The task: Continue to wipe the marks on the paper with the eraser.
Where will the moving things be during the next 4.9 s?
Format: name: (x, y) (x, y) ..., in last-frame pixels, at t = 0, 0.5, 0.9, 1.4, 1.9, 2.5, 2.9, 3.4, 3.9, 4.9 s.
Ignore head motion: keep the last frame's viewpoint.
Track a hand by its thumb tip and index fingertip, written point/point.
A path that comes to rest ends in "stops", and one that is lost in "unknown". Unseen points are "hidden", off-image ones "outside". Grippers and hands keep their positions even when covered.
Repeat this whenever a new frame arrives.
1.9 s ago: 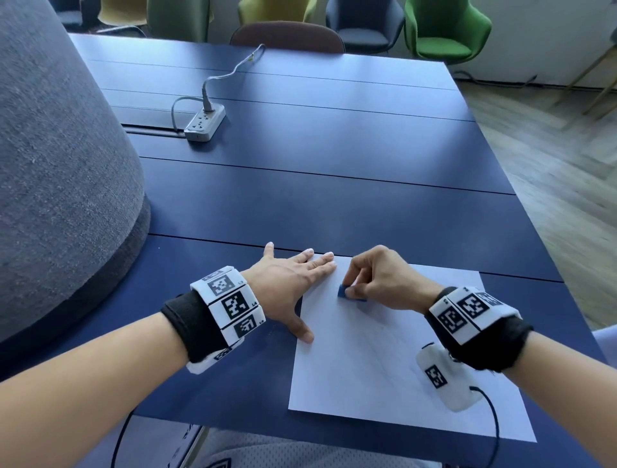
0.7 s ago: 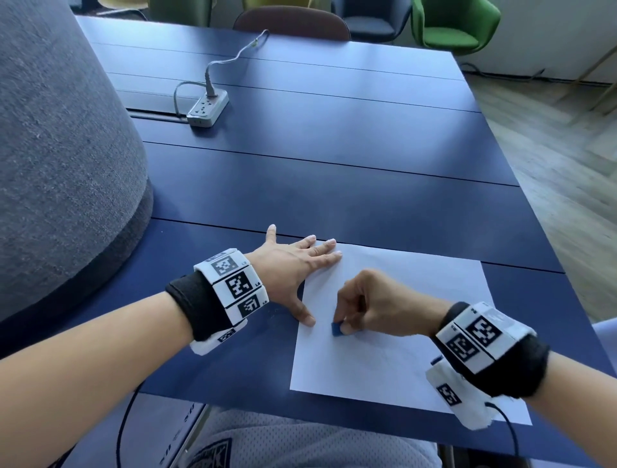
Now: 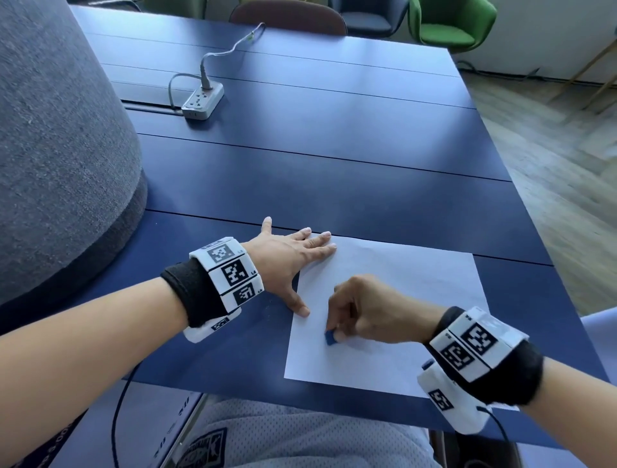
small blue eraser: (331, 338) (338, 356) (340, 355) (334, 314) (336, 283) (335, 274) (341, 260) (343, 277) (344, 266) (342, 316)
right hand: (340, 335)/(330, 332) (346, 349)/(335, 351) (348, 348)/(336, 349) (338, 317)/(331, 314) (340, 284)/(335, 281) (338, 275)/(336, 273) (344, 259)/(341, 257) (348, 276)/(344, 274) (348, 267)/(344, 266) (348, 318)/(341, 316)

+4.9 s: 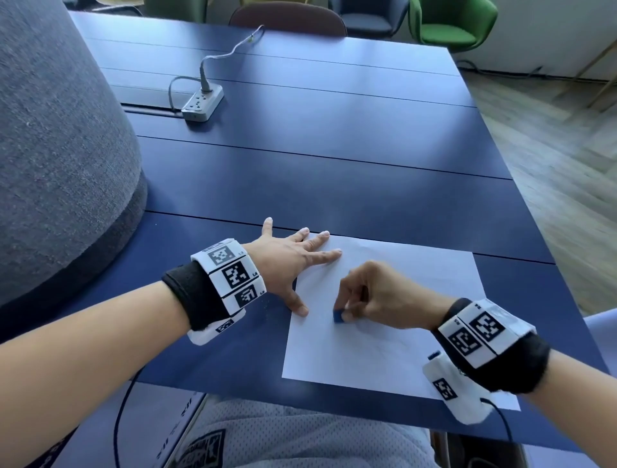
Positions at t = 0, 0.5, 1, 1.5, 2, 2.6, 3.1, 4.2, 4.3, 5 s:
small blue eraser: (339, 316) (337, 330) (346, 352) (340, 274) (343, 259) (342, 265) (348, 252) (346, 296) (345, 279) (341, 320)
right hand: (346, 317)/(339, 315) (344, 329)/(332, 328) (355, 349)/(343, 349) (345, 274)/(340, 270) (346, 262)/(344, 259) (344, 265)/(341, 263) (346, 252)/(348, 252) (351, 294)/(345, 292) (350, 279)/(345, 278) (346, 319)/(339, 316)

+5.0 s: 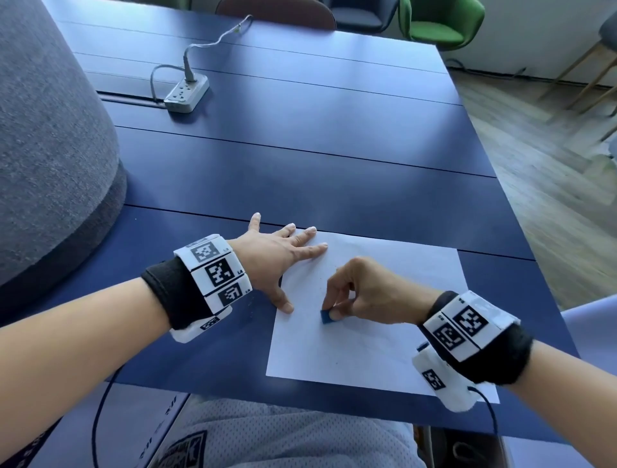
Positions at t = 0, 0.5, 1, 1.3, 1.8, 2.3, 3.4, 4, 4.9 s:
small blue eraser: (327, 317) (323, 320) (341, 350) (340, 351) (334, 352) (346, 355) (334, 271) (339, 299) (354, 324)
left hand: (290, 312)/(325, 242) (289, 312)/(324, 242) (293, 311)/(328, 245) (293, 311)/(335, 262) (295, 366)/(333, 261) (298, 365)/(334, 259) (300, 364)/(320, 249) (301, 365)/(320, 250) (299, 363)/(330, 254)
right hand: (332, 315)/(325, 312) (333, 318)/(321, 319) (344, 347)/(335, 345) (345, 347)/(336, 346) (338, 346)/(327, 347) (354, 347)/(340, 352) (335, 268)/(334, 267) (342, 297)/(339, 295) (358, 321)/(353, 320)

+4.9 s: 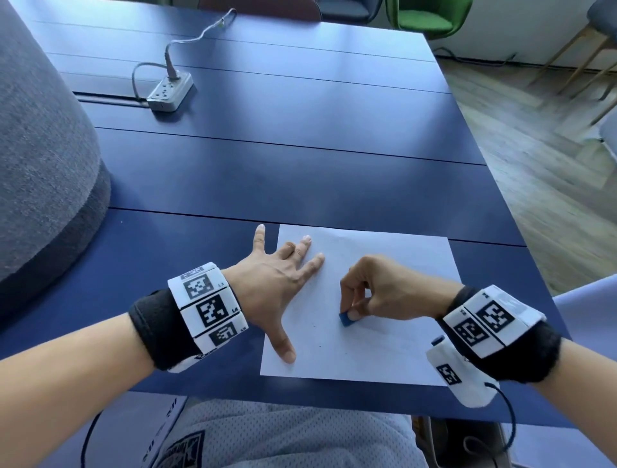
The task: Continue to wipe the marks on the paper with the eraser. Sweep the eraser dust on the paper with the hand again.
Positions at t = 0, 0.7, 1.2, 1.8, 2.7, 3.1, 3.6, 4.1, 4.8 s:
small blue eraser: (346, 318) (346, 329) (345, 333) (358, 345) (338, 296) (331, 312) (326, 256) (324, 263) (388, 297)
left hand: (291, 361)/(320, 249) (291, 361)/(329, 254) (290, 360)/(332, 256) (290, 361)/(332, 256) (291, 362)/(318, 249) (292, 362)/(310, 245) stops
right hand: (350, 315)/(344, 315) (349, 327)/(342, 327) (352, 330)/(343, 331) (364, 342)/(359, 340) (342, 293)/(337, 290) (338, 310)/(331, 307) (330, 255)/(328, 254) (328, 261)/(327, 262) (391, 301)/(392, 300)

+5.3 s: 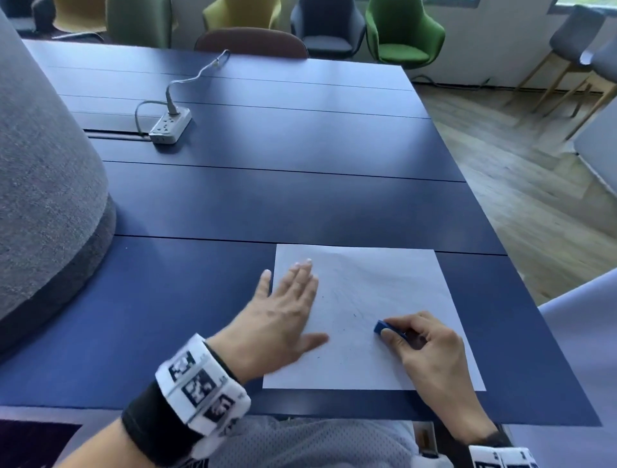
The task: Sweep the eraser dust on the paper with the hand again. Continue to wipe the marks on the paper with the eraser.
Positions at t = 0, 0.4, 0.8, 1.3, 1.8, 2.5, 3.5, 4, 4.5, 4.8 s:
left hand: (329, 332)/(318, 269) (379, 372)/(355, 333) (341, 360)/(314, 317) (335, 353)/(303, 310) (314, 368)/(287, 320) (363, 319)/(353, 267) (307, 309)/(282, 260) (315, 339)/(310, 278) (309, 292)/(283, 245) (319, 296)/(311, 261)
right hand: (381, 335)/(381, 327) (390, 333)/(391, 325) (392, 332)/(392, 326) (393, 332)/(394, 327) (392, 333)/(393, 328) (391, 329)/(393, 326) (391, 329)/(394, 327) (390, 326)/(394, 324) (389, 326)/(392, 326) (387, 321)/(389, 323)

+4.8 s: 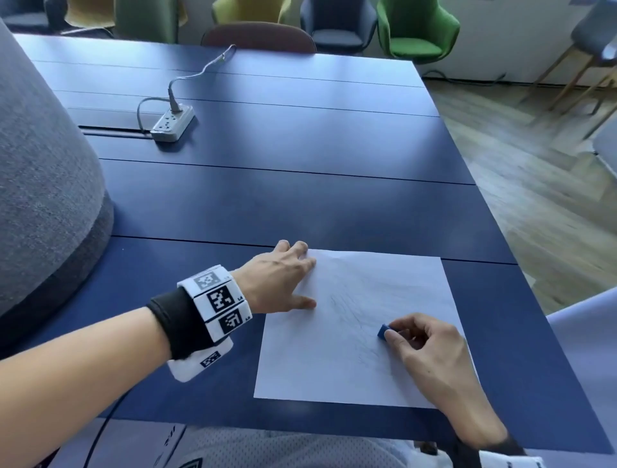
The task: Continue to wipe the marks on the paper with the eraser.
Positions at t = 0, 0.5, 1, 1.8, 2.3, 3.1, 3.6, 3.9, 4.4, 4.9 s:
small blue eraser: (384, 332) (360, 270) (331, 260) (330, 269) (332, 261) (331, 272) (331, 279) (333, 277) (334, 282) (334, 269)
left hand: (316, 303)/(310, 267) (313, 315)/(315, 267) (312, 320)/(314, 261) (312, 320)/(316, 260) (311, 320)/(315, 259) (309, 320)/(313, 268) (311, 315)/(317, 263) (310, 319)/(321, 261) stops
right hand: (386, 333)/(389, 336) (362, 272)/(360, 270) (332, 263)/(326, 259) (331, 269)/(327, 268) (334, 260)/(329, 259) (334, 272)/(328, 271) (336, 277)/(328, 277) (337, 276)/(330, 276) (339, 281)/(332, 281) (338, 267)/(331, 267)

